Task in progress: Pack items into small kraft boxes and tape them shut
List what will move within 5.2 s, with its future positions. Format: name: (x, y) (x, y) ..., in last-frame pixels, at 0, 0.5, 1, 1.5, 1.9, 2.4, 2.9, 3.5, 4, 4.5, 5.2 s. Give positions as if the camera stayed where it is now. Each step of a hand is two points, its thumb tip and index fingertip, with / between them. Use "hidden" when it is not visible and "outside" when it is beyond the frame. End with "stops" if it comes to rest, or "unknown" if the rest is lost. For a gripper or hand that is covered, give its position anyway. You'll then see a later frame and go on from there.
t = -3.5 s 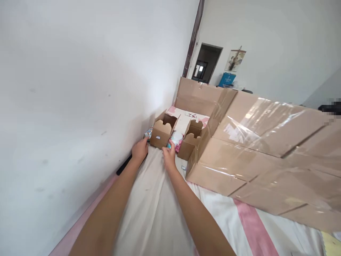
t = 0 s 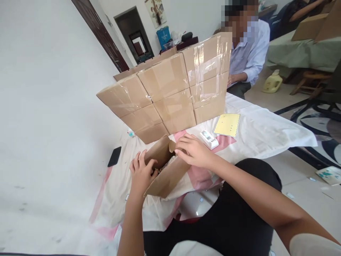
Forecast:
small kraft box: (166, 167) (167, 174) (167, 173) (168, 173) (170, 169) (170, 162) (176, 146) stops
left hand: (156, 168)/(157, 166) (141, 181)/(145, 191) (147, 174)/(142, 171) (146, 175)/(155, 170) (171, 184)/(168, 173) (170, 173)/(166, 157) (177, 152)/(177, 142) (215, 145)/(205, 131) stops
right hand: (176, 151)/(178, 155) (179, 163)/(186, 171) (178, 162)/(175, 166) (182, 160)/(189, 154) (184, 162)/(185, 154) (202, 129)/(204, 133) (207, 118)/(209, 126) (203, 119)/(204, 126) (204, 127)/(207, 131) (209, 137)/(207, 132) (212, 140)/(211, 135)

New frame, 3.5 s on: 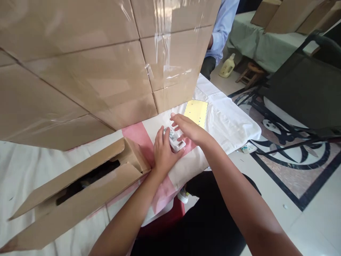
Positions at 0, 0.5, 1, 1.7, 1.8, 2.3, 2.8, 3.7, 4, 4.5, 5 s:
left hand: (183, 147)/(170, 128) (183, 147)/(171, 128) (183, 146)/(171, 129) (186, 149)/(168, 129) (186, 149)/(169, 129) (186, 151)/(169, 129) (189, 154)/(171, 130) (188, 152)/(172, 130) (188, 152)/(172, 130) (184, 150)/(170, 129) (188, 152)/(171, 130)
right hand: (169, 114)/(170, 122) (170, 123)/(173, 129) (175, 138)/(173, 129) (180, 144)/(179, 136) (181, 144)/(181, 137) (183, 148)/(185, 142) (183, 149)/(189, 145) (190, 150)/(181, 146) stops

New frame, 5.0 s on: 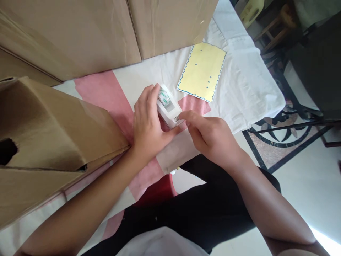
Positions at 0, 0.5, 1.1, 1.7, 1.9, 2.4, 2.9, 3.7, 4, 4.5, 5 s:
strip of clear tape: hidden hidden hidden hidden hidden (189, 120) (189, 124) (183, 123) (181, 123) (182, 123) (184, 124)
left hand: (191, 128)/(164, 86) (188, 127)/(162, 86) (189, 128)/(163, 87) (189, 126)/(164, 88) (189, 127)/(164, 88) (188, 124)/(166, 88) (186, 126)/(164, 88) (184, 123)/(166, 88) stops
right hand: (195, 124)/(180, 117) (192, 124)/(179, 121) (192, 125)/(178, 120) (193, 126)/(179, 121) (195, 124)/(181, 119) (199, 115)/(198, 123) (186, 113)/(200, 133) (180, 117)/(192, 134) (175, 120)/(189, 133) (178, 118)/(190, 133) (181, 121)/(185, 135)

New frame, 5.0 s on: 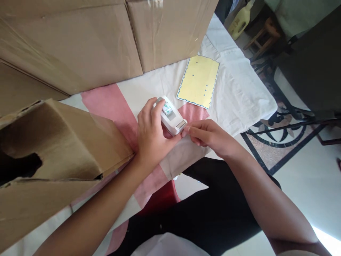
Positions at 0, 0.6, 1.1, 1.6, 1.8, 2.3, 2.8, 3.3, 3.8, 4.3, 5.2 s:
small kraft box: (59, 164) (59, 164) (59, 164) (59, 164) (59, 164) (59, 164) (4, 211) (30, 180) (36, 177) (27, 176) (26, 180)
strip of clear tape: (185, 131) (183, 132) (186, 136) hidden hidden hidden hidden hidden outside outside hidden
left hand: (183, 131)/(166, 101) (180, 130)/(167, 99) (187, 132)/(164, 99) (179, 233)/(159, 182) unknown
right hand: (182, 128)/(187, 141) (183, 133)/(184, 140) (186, 141)/(188, 148) unknown

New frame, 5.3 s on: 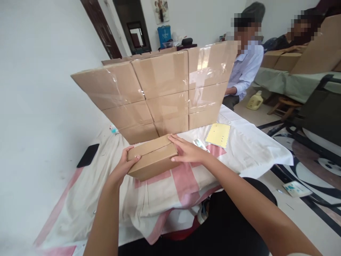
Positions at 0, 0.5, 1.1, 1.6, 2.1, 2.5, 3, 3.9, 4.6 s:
small kraft box: (153, 157) (153, 157) (169, 154) (155, 155) (153, 153) (155, 155) (154, 156) (157, 155) (157, 155)
small blue-edged white label: hidden hidden (127, 139) (109, 142) (174, 175) (180, 153) (175, 159) stops
left hand: (140, 154)/(134, 148) (134, 155)/(135, 145) (128, 138)/(126, 138) (107, 143)/(109, 147) (169, 178)/(174, 177) (138, 146)/(133, 137) (132, 145)/(130, 136) (135, 146)/(130, 136) (135, 147)/(130, 136)
right hand: (172, 160)/(169, 137) (170, 165)/(171, 155) (177, 164)/(182, 162) (165, 166)/(170, 146) (175, 181)/(172, 174) (182, 152)/(179, 154) (175, 160)/(175, 160) (176, 157)/(172, 150) (175, 162)/(172, 151)

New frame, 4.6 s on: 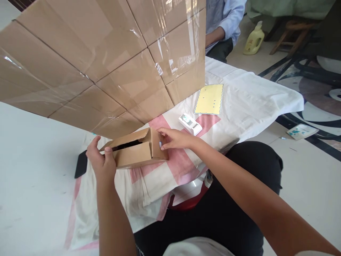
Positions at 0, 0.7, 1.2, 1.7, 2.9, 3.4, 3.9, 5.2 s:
small kraft box: (136, 149) (136, 149) (137, 148) (136, 148) (136, 147) (137, 147) (137, 146) (130, 154)
small blue-edged white label: (160, 144) (170, 143) (163, 140) (162, 142) (160, 140) (160, 140) (160, 139) (157, 155)
right hand: (162, 149)/(155, 137) (173, 146)/(170, 145) (163, 141)/(165, 143) (162, 143)/(165, 143) (160, 138)/(168, 139) (158, 139)/(168, 140) (162, 137)/(160, 142) (159, 151)/(152, 144)

